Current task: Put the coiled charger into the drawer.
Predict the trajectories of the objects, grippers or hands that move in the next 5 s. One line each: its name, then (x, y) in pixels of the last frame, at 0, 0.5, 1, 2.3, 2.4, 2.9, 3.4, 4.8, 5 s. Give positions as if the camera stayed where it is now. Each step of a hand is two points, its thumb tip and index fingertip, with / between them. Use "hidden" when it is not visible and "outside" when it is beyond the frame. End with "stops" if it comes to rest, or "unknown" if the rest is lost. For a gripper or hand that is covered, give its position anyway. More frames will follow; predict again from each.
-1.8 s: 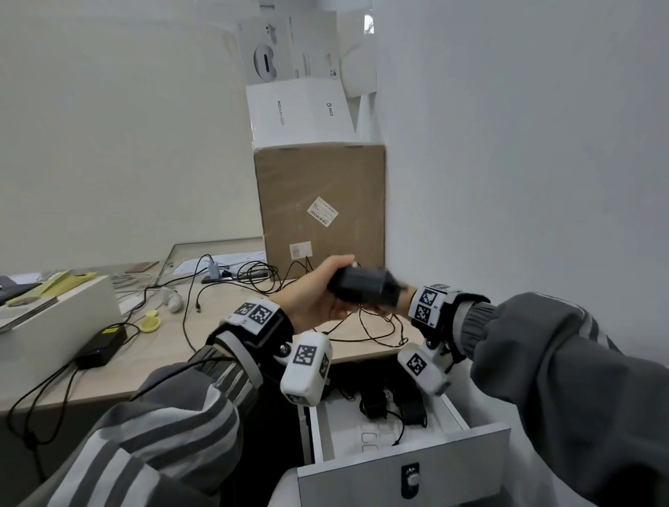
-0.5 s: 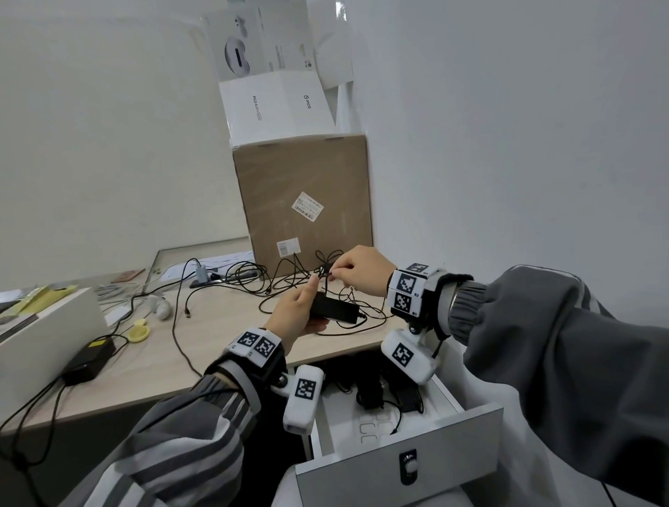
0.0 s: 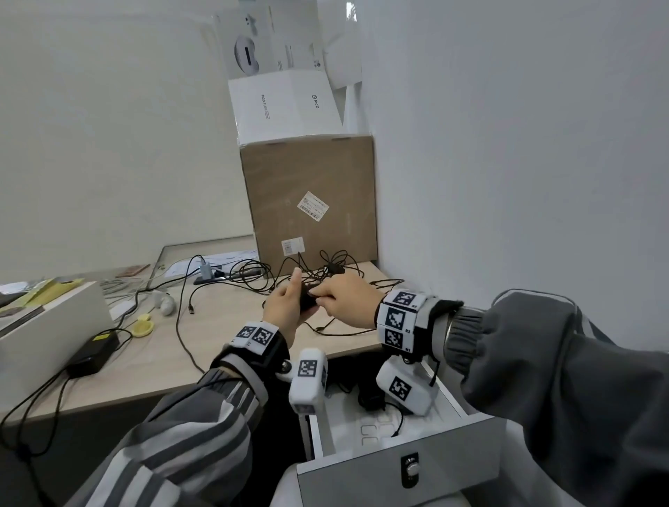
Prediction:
black charger with cord: (307, 299) (314, 273) (338, 333) (331, 335) (328, 327) (316, 275) (329, 331) (326, 318) (333, 342)
left hand: (298, 269)/(314, 286) (286, 258)/(306, 273) (336, 297)/(330, 314) (327, 299)/(321, 316) (317, 293)/(312, 313) (295, 263)/(305, 277) (324, 299)/(315, 317) (319, 290)/(318, 305) (331, 310)/(322, 326)
right hand: (318, 297)/(319, 307) (317, 302)/(326, 320) (340, 308)/(350, 312) (334, 301)/(352, 307) (326, 297)/(334, 310) (325, 300)/(321, 310) (334, 301)/(333, 316) (343, 319)/(352, 332) (335, 310)/(342, 327)

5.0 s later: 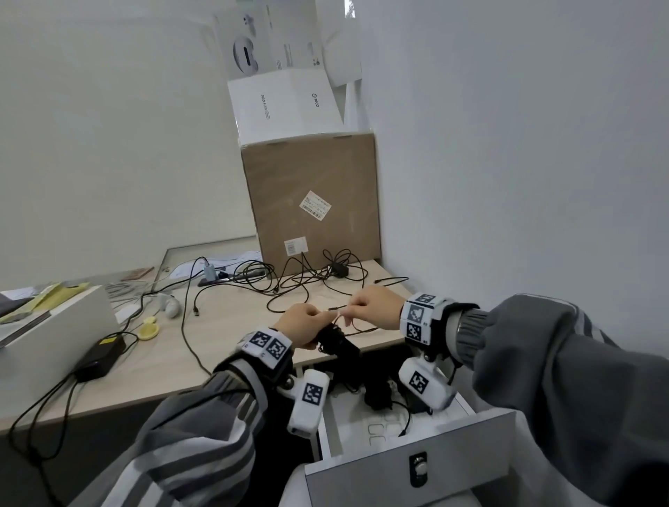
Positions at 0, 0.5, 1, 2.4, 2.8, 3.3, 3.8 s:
black charger with cord: (338, 343) (333, 304) (318, 312) (347, 333) (347, 336) (353, 323) (362, 350)
left hand: (336, 310)/(326, 327) (317, 282)/(320, 299) (311, 288)/(304, 304) (347, 302)/(349, 316) (345, 305)/(339, 323) (334, 306)/(337, 319) (360, 345)/(366, 353)
right hand: (339, 311)/(347, 327) (342, 324)/(341, 335) (330, 317)/(326, 331) (361, 324)/(358, 333) (345, 317)/(343, 332) (342, 323)/(347, 330) (362, 346)/(355, 353)

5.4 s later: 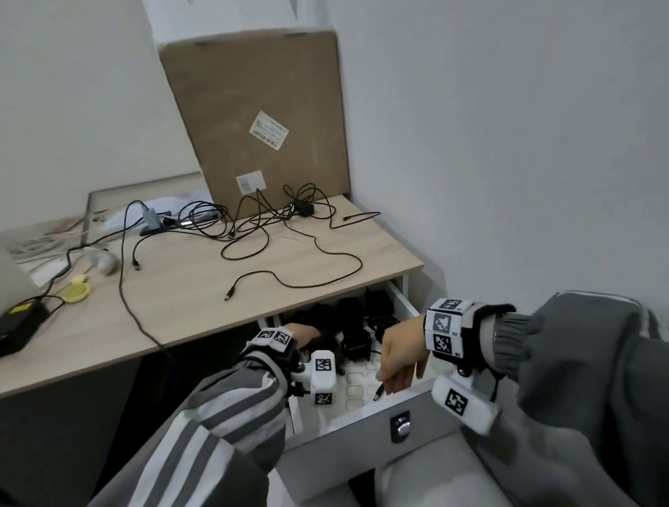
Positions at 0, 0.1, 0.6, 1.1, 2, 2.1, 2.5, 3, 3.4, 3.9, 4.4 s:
black charger with cord: (326, 342) (325, 350) (315, 350) hidden hidden hidden hidden hidden hidden hidden hidden
black power adapter with cord: (303, 208) (303, 208) (303, 208) (303, 208) (292, 216) (288, 223) (280, 237) (277, 238) (269, 237) (269, 236) (259, 234)
tangled black cable: (254, 222) (254, 222) (254, 222) (254, 222) (253, 216) (247, 217) (238, 230) (227, 221) (230, 222) (228, 203) (218, 211)
left hand: (320, 335)/(311, 340) (311, 330)/(310, 337) (256, 286)/(261, 289) (267, 206)/(269, 211) (269, 215)/(270, 222) (258, 220)/(258, 223) (233, 224)/(235, 229) (236, 220)/(222, 230) (230, 224)/(225, 231) (247, 217)/(243, 217) (224, 223)/(230, 227)
right hand: (374, 373)/(386, 388) (362, 361)/(374, 377) (302, 303)/(306, 313) (310, 205)/(312, 210) (302, 224)/(292, 221) (300, 221)/(294, 223) (284, 223)/(276, 224) (277, 245)/(277, 232) (271, 229)/(273, 222) (252, 202)/(246, 194) (261, 246)/(265, 236)

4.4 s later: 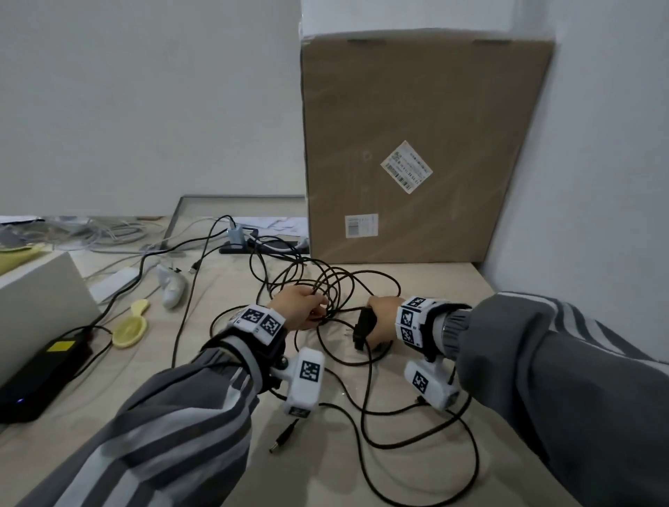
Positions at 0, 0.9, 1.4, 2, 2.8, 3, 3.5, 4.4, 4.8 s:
black power adapter with cord: (364, 326) (609, 119) hidden outside outside outside (443, 167) (450, 155) (418, 113)
tangled black cable: (319, 287) hidden hidden hidden hidden hidden hidden hidden (497, 404)
left hand: (320, 296)/(327, 305) (556, 4)/(630, 133) outside outside outside outside (426, 160)/(413, 167) (440, 139)/(451, 144) (402, 104)/(419, 106)
right hand: (362, 345)/(369, 324) (597, 110)/(574, 108) (518, 117)/(498, 52) outside (536, 163)/(516, 169) (494, 309)/(488, 323) outside (485, 294)/(478, 246) (425, 303)/(427, 314)

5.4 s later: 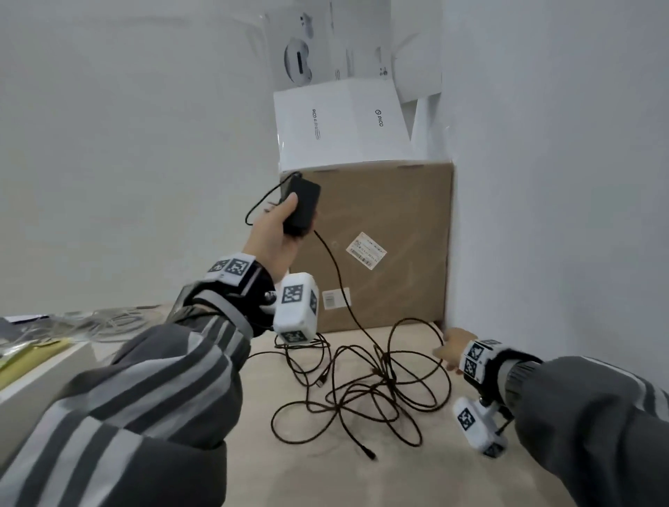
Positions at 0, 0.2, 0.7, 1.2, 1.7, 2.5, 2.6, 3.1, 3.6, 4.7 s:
black power adapter with cord: (299, 206) (323, 188) (288, 205) (358, 273) (394, 292) (362, 273) (364, 274) (376, 259) (403, 286) (427, 409)
tangled black cable: (371, 389) outside stops
left hand: (294, 197)/(304, 196) (316, 178)/(324, 176) (283, 194)/(285, 196) (358, 263)/(360, 260) (393, 284)/(409, 277) (363, 263)/(351, 260) (366, 265)/(354, 262) (380, 251)/(366, 249) (396, 269)/(395, 270) (440, 387)/(442, 386)
right hand: (433, 352)/(445, 347) (381, 357)/(375, 322) (412, 206)/(403, 217) (457, 286)/(443, 271) (421, 275)/(402, 266) (439, 284)/(432, 294) (443, 279)/(434, 284) (478, 278)/(465, 268) (473, 291)/(461, 313) (428, 351)/(445, 364)

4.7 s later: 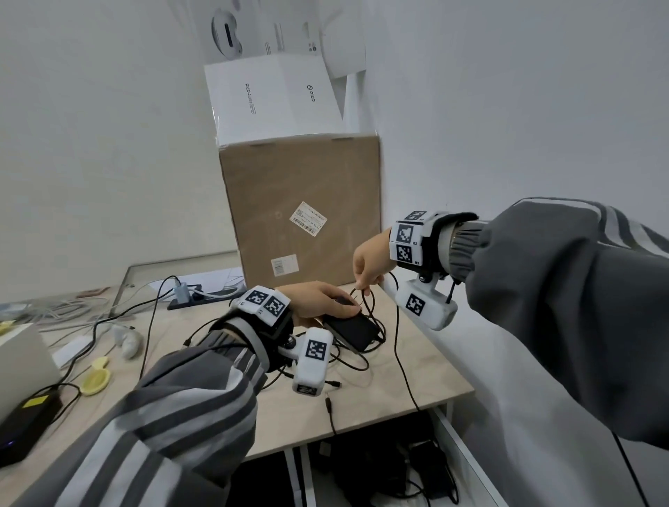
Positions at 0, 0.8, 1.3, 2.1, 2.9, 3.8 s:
black power adapter with cord: (352, 327) (348, 318) (318, 256) (348, 311) (295, 227) (347, 305)
left hand: (359, 308)/(362, 308) (354, 303)/(354, 303) (312, 256)/(317, 261) (343, 294)/(346, 296) (283, 234)/(294, 239) (342, 294)/(334, 295)
right hand: (352, 285)/(366, 295) (340, 281)/(355, 288) (339, 260)/(332, 266) (340, 276)/(351, 283) (334, 276)/(322, 281) (347, 271)/(347, 276)

